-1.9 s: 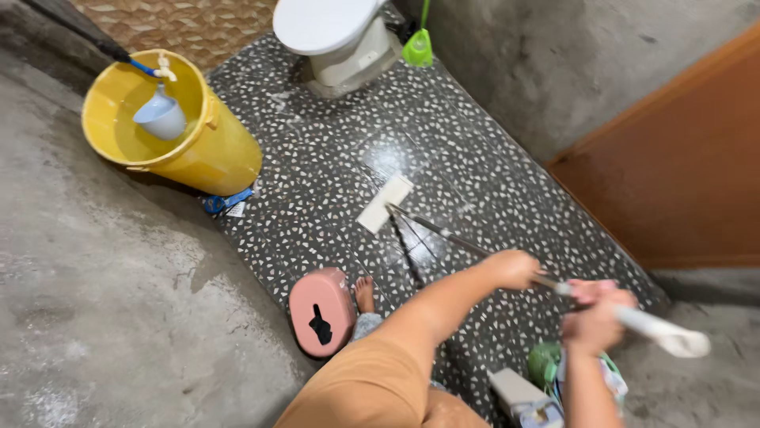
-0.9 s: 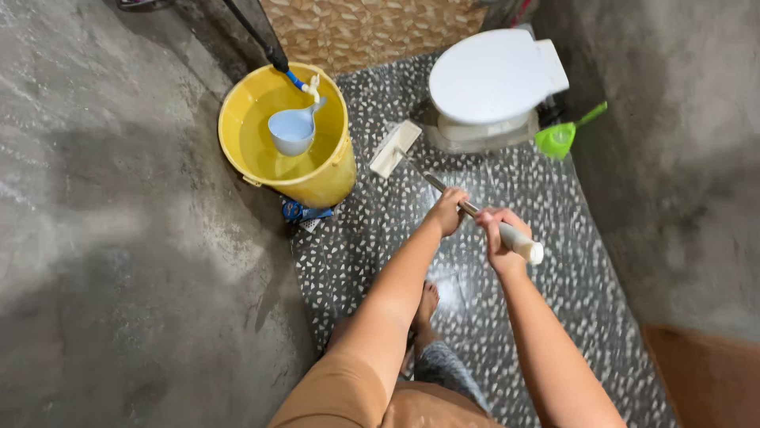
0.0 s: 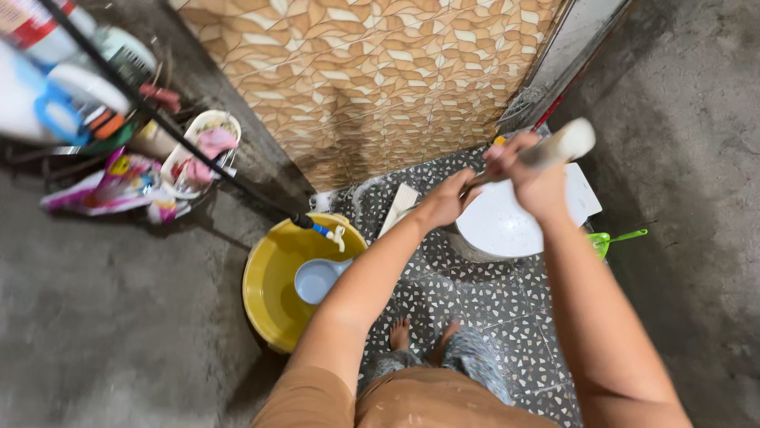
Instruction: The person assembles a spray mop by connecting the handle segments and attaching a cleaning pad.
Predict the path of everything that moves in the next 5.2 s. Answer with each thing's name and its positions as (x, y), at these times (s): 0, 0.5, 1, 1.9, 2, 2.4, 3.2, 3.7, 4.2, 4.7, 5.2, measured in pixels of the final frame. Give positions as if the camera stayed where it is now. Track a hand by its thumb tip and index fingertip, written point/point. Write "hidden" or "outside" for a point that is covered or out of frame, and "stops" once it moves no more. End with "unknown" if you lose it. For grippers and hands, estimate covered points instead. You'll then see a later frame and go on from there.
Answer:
flat mop with metal handle: (475, 182) (496, 99) (463, 87) (389, 116) (413, 101) (403, 145) (513, 198) (443, 259) (445, 266) (411, 255) (402, 203)
left hand: (482, 191)/(474, 185) (507, 117)/(509, 103) (464, 93)/(462, 74) (400, 130)/(397, 135) (425, 121)/(415, 135) (424, 158)/(432, 144) (509, 203)/(498, 213) (482, 269)/(477, 272) (451, 257)/(441, 262) (411, 240)/(401, 247) (410, 202)/(396, 210)
right hand: (493, 148)/(502, 161) (487, 66)/(500, 66) (448, 59)/(453, 49) (387, 94)/(393, 88) (416, 60)/(423, 63) (384, 116)/(395, 114) (546, 170)/(555, 178) (529, 277)/(531, 289) (487, 277)/(487, 285) (431, 258)/(432, 267) (423, 200)/(439, 217)

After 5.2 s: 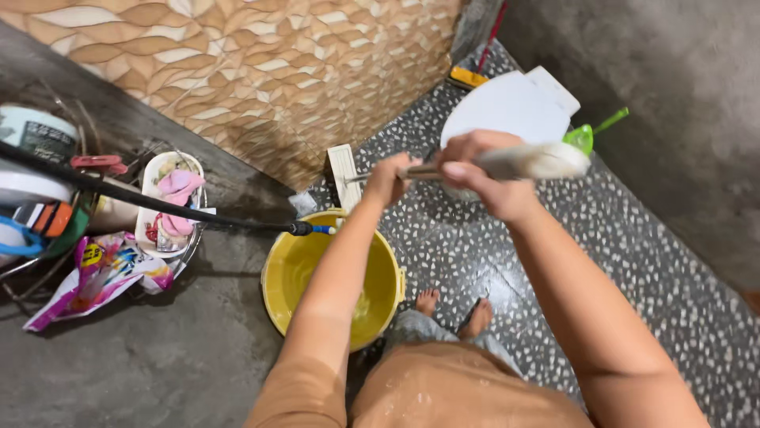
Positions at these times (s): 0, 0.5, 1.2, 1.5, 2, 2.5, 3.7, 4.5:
flat mop with metal handle: (416, 172) (414, 162) (429, 134) (450, 143) (480, 98) (491, 101) outside outside
left hand: (418, 166)/(407, 179) (417, 159)/(420, 160) (431, 129)/(410, 110) (444, 144)/(425, 124) (469, 122)/(446, 114) (476, 136)/(473, 119) outside outside
right hand: (449, 168)/(469, 179) (440, 169)/(463, 167) (422, 124)/(432, 121) (443, 132)/(459, 127) (499, 31)/(516, 42) (471, 122)/(481, 110) outside unknown

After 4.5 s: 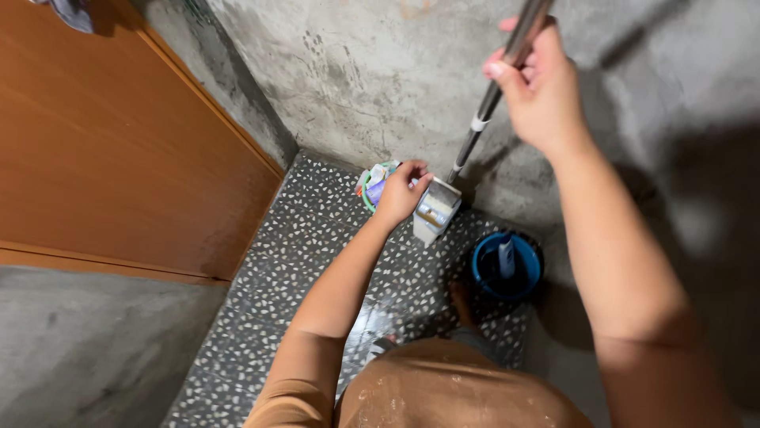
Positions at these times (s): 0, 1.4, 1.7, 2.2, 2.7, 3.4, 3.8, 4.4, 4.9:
flat mop with metal handle: (488, 105) (416, 157) (361, 233) (233, 420) outside outside outside outside outside
small grey mop wringer bucket: (435, 213) (437, 235) (406, 319) outside outside outside stops
left hand: (432, 177)/(425, 166) (439, 183)/(433, 167) (390, 253)/(386, 238) (279, 416)/(273, 414) outside outside outside outside outside
right hand: (491, 65)/(508, 28) (400, 177)/(411, 180) (345, 279)/(367, 277) outside outside outside outside outside outside

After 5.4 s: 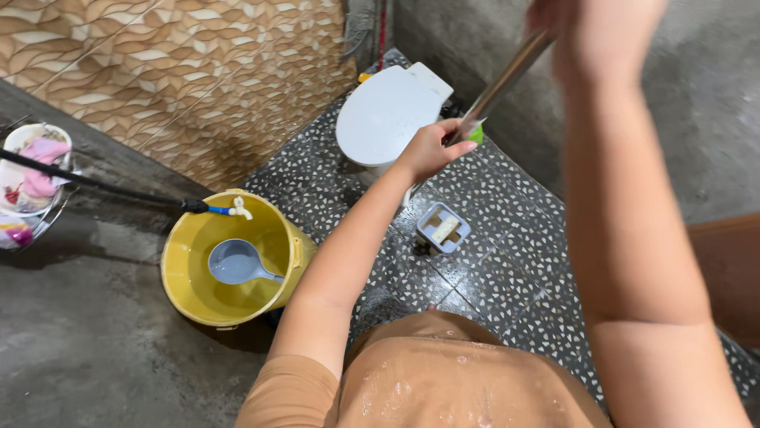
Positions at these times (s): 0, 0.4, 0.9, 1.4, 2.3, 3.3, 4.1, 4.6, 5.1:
flat mop with metal handle: (473, 119) (357, 75) (377, 74) (520, 146) (589, 178) (329, 156) (292, 108) outside outside
left hand: (474, 147)/(472, 133) (376, 111)/(375, 102) (383, 127)/(384, 121) (520, 170)/(511, 160) (584, 193)/(586, 191) (372, 176)/(375, 160) (314, 138)/(308, 143) (302, 20)/(305, 20) (318, 15)/(320, 8)
right hand: outside (338, 8)/outside outside (575, 65)/(582, 88) (605, 157)/(612, 164) (278, 148)/(293, 145) (263, 49)/(272, 61) outside outside

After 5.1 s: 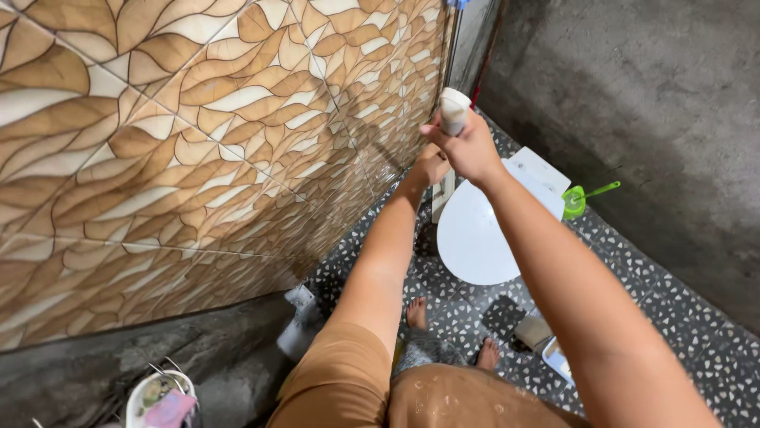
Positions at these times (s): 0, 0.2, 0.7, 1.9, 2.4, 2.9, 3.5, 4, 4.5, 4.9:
flat mop with metal handle: (446, 149) (419, 157) (354, 206) (539, 343) (476, 368) (494, 361) (438, 357) (464, 394) outside outside
left hand: (463, 149)/(463, 136) (441, 156)/(438, 140) (373, 192)/(359, 172) (523, 329)/(520, 330) (463, 344)/(465, 337) (483, 343)/(484, 335) (452, 339)/(442, 307) (460, 360)/(443, 333) (480, 400)/(459, 392) outside/(494, 422)
right hand: (421, 132)/(435, 128) (394, 151)/(401, 142) (328, 206)/(326, 194) (614, 363)/(630, 370) (543, 397)/(558, 394) (546, 387)/(551, 391) (459, 415)/(466, 400) outside/(482, 409) outside outside

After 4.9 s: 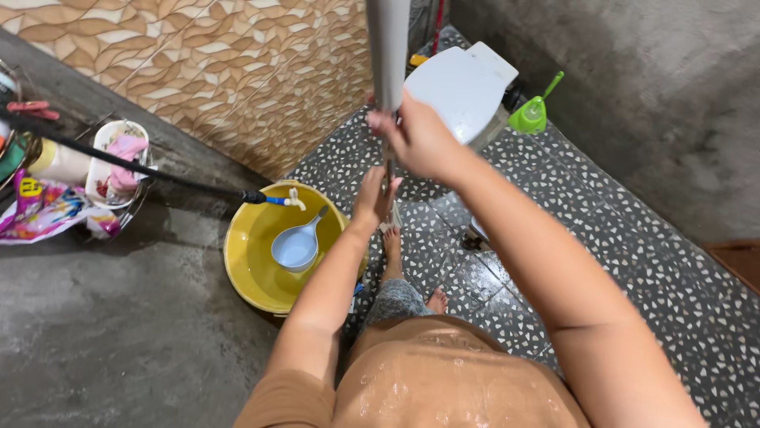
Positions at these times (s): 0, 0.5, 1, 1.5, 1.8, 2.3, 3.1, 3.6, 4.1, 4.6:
flat mop with metal handle: (387, 155) (543, 131) outside outside (692, 249) (758, 246) (749, 249) (727, 219) outside (611, 180)
left hand: (400, 178)/(388, 174) (517, 168)/(517, 142) outside (743, 298)/(720, 274) (615, 268)/(646, 230) (556, 229)/(568, 201) (528, 223)/(534, 201) (519, 231)/(524, 209) (515, 216)/(517, 199) (555, 211)/(566, 172)
right hand: (372, 120)/(373, 99) (521, 129)/(543, 106) outside outside (674, 244)/(713, 240) outside outside (686, 217)/(701, 219) outside (630, 183)/(646, 155)

